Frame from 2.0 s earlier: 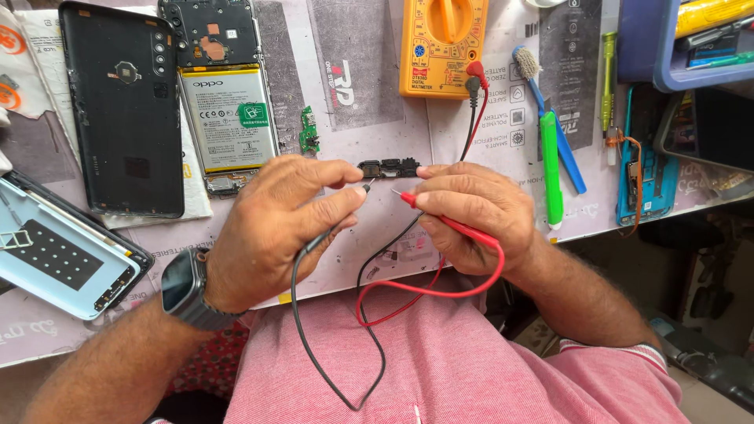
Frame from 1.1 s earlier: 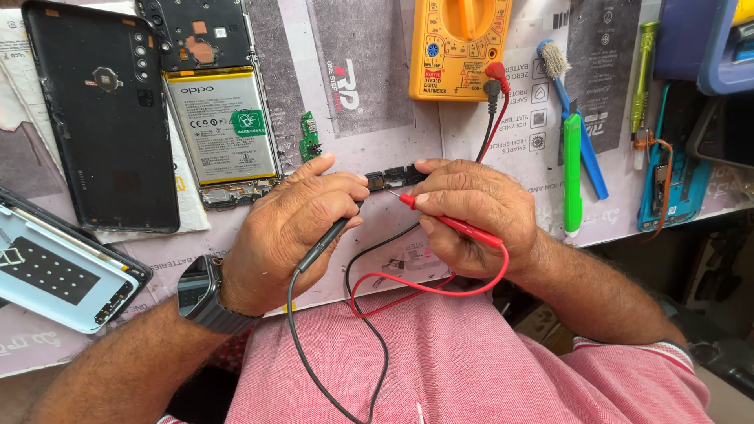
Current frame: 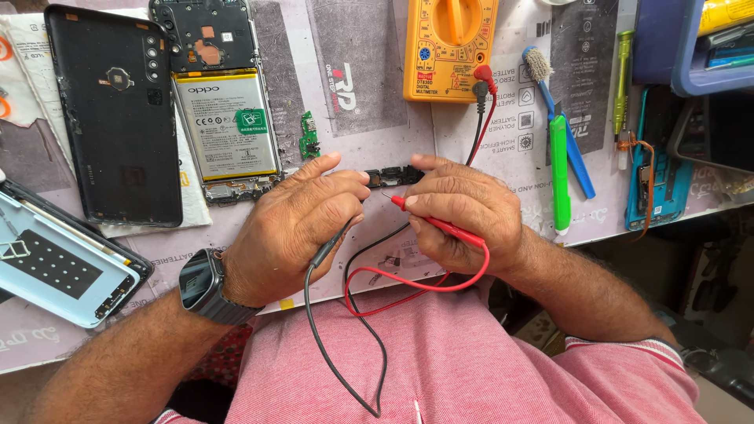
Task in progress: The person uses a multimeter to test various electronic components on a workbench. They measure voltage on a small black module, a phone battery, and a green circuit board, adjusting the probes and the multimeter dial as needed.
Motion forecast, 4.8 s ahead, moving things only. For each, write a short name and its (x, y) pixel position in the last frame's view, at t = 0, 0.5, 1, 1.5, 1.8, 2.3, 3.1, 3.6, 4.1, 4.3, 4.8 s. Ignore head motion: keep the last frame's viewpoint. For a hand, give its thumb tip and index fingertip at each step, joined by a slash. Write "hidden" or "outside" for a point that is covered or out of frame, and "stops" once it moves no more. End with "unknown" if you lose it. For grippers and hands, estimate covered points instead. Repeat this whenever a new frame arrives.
small black speaker module: (394, 177) (392, 180) (389, 182) (388, 181) (389, 181) (391, 178) (392, 183) (394, 186) (391, 193) stops
black multimeter probe: (332, 240) (323, 233) (326, 236) (324, 239) (324, 241) (323, 235) (323, 239) (325, 240) (324, 249) (321, 257) (327, 254)
right hand: (413, 210)/(412, 200) (412, 212)/(412, 200) (411, 215)/(410, 201) (407, 211)/(406, 201) (407, 211)/(405, 201) (407, 211)/(406, 202) (407, 215)/(408, 208) (409, 217)/(409, 209) (412, 226)/(411, 218) (413, 231)/(413, 220) (410, 223)/(410, 214)

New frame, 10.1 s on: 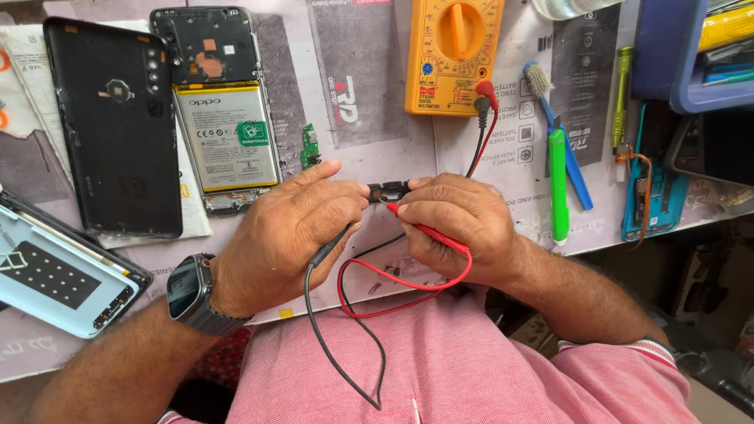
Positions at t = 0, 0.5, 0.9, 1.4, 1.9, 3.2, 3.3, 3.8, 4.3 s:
small black speaker module: (390, 191) (386, 196) (384, 171) (381, 193) (375, 201) (376, 191) (373, 194) (380, 189) (383, 187)
red multimeter probe: (428, 230) (439, 232) (415, 161) (408, 171) (406, 209) (405, 204) (403, 205) (442, 232) (432, 225)
black multimeter probe: (330, 244) (327, 250) (324, 247) (329, 244) (337, 251) (344, 239) (345, 239) (333, 235) (339, 235)
left hand: (354, 223)/(359, 207) (352, 228)/(356, 217) (352, 223)/(354, 219) (354, 225)/(354, 218) (356, 240)/(363, 232) (367, 222)/(361, 212) (367, 222)/(363, 213) (364, 211)/(360, 206) (364, 213)/(365, 206)
right hand: (404, 220)/(406, 211) (417, 220)/(409, 210) (386, 201)/(402, 190) (375, 221)/(390, 195) (393, 238)/(392, 231) (393, 201)/(385, 177) (393, 204)/(382, 182) (425, 226)/(417, 208) (417, 219)/(419, 206)

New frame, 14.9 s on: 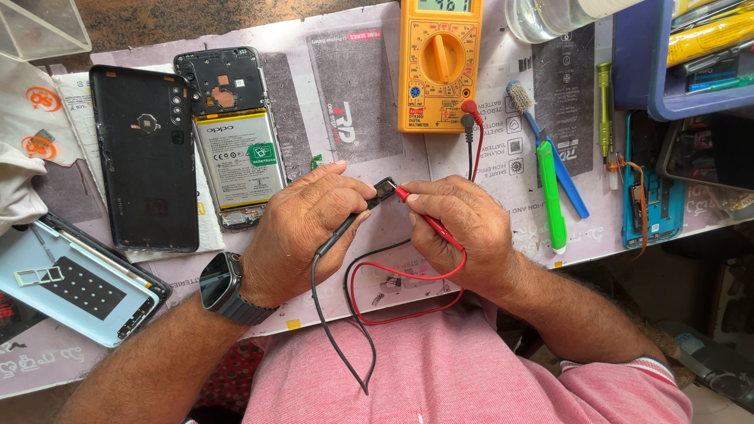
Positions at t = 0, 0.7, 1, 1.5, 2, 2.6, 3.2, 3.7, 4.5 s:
small black speaker module: (382, 192) (382, 191) (382, 190) (375, 186) (389, 184) (503, 168) (505, 158) stops
red multimeter probe: (430, 219) (430, 218) (429, 219) (416, 176) (434, 198) (566, 203) (335, 181) (335, 225) (320, 193)
black multimeter probe: (338, 232) (338, 231) (338, 232) (306, 268) (234, 343) (240, 286) (165, 285) (185, 260) (199, 234)
small green circuit board: (316, 161) (316, 161) (316, 161) (316, 161) (316, 161) (316, 161) (342, 185) hidden hidden
left hand: (362, 215)/(365, 206) (362, 214)/(363, 205) (363, 213)/(364, 205) (354, 237)/(335, 241) (276, 301)/(253, 323) (267, 260)/(249, 270) (192, 241)/(168, 260) (211, 244)/(197, 234) (226, 221)/(215, 204)
right hand: (412, 210)/(414, 201) (412, 212)/(412, 201) (414, 211)/(417, 200) (386, 221)/(395, 201) (428, 222)/(423, 233) (489, 225)/(506, 228) (347, 202)/(331, 201) (345, 246)/(312, 221) (294, 202)/(292, 185)

